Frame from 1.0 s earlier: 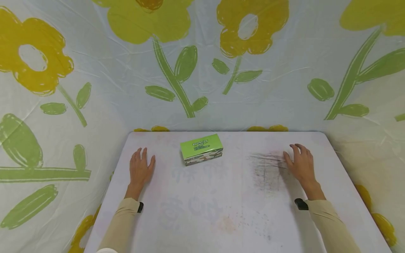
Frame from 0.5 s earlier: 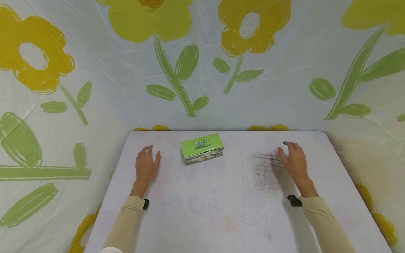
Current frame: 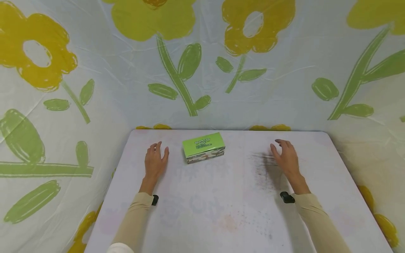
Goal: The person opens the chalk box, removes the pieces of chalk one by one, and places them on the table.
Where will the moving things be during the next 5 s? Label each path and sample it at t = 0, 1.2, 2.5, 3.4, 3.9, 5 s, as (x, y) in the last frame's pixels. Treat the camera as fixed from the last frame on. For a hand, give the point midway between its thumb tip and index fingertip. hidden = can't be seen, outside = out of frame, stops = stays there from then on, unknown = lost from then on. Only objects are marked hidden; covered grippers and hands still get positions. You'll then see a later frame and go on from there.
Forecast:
green cardboard chalk box: (204, 148) (204, 148) (215, 153) (222, 157) (221, 159) (217, 160)
left hand: (171, 146) (188, 143) (203, 145) (212, 153) (211, 157) (207, 159)
right hand: (280, 143) (260, 143) (241, 146) (244, 153) (244, 156) (229, 160)

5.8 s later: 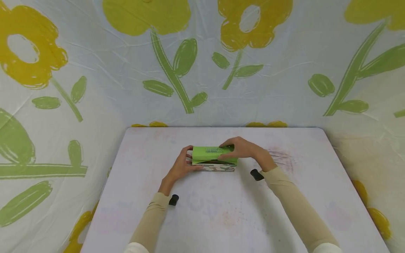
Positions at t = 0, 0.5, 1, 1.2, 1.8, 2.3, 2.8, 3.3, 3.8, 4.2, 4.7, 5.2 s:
right hand: (227, 152) (239, 147) (241, 143) (242, 140) (240, 137) (239, 139) (239, 143) (239, 140) (241, 143) (240, 150) (237, 158) (242, 158)

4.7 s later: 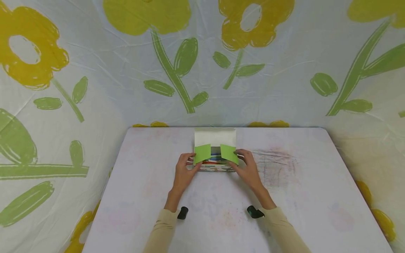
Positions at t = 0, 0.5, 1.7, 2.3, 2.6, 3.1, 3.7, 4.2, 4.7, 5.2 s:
left hand: (205, 159) (202, 159) (198, 164) (199, 165) (200, 165) (207, 167) stops
right hand: (238, 158) (244, 158) (248, 165) (247, 165) (249, 165) (242, 167) (233, 161) (222, 155) (217, 157) (216, 161)

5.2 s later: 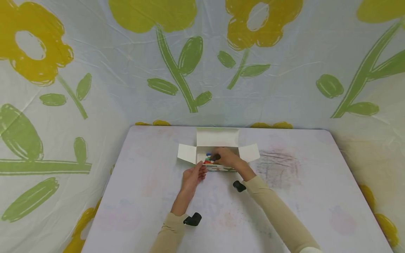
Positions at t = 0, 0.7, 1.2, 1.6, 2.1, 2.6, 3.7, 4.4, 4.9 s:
white chalk stick: hidden (220, 155) (233, 152) (243, 143) (258, 140) (266, 145) (263, 155) stops
right hand: (219, 161) (225, 155) (238, 144) (250, 137) (268, 133) (275, 138) (272, 148) (267, 137) (249, 138)

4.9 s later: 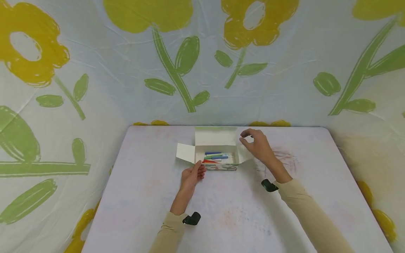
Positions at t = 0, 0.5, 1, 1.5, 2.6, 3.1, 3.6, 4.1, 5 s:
blue chalk stick: (220, 157) (220, 157) (220, 157) (220, 157) (219, 162) (222, 158) (235, 143) (253, 134) (269, 151)
right hand: (247, 137) (230, 148) (224, 157) (226, 158) (228, 163) (229, 159) (242, 144) (261, 133) (276, 151)

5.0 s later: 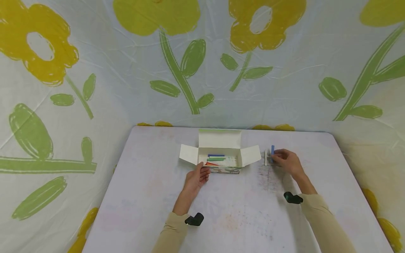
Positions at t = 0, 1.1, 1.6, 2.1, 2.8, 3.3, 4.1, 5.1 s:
white chalk stick: hidden (218, 163) (218, 163) (218, 163) (218, 163) (218, 163) (222, 155) (253, 138)
right hand: (280, 154) (278, 144) (259, 138) (234, 155) (225, 164) (225, 165) (231, 159) (261, 142)

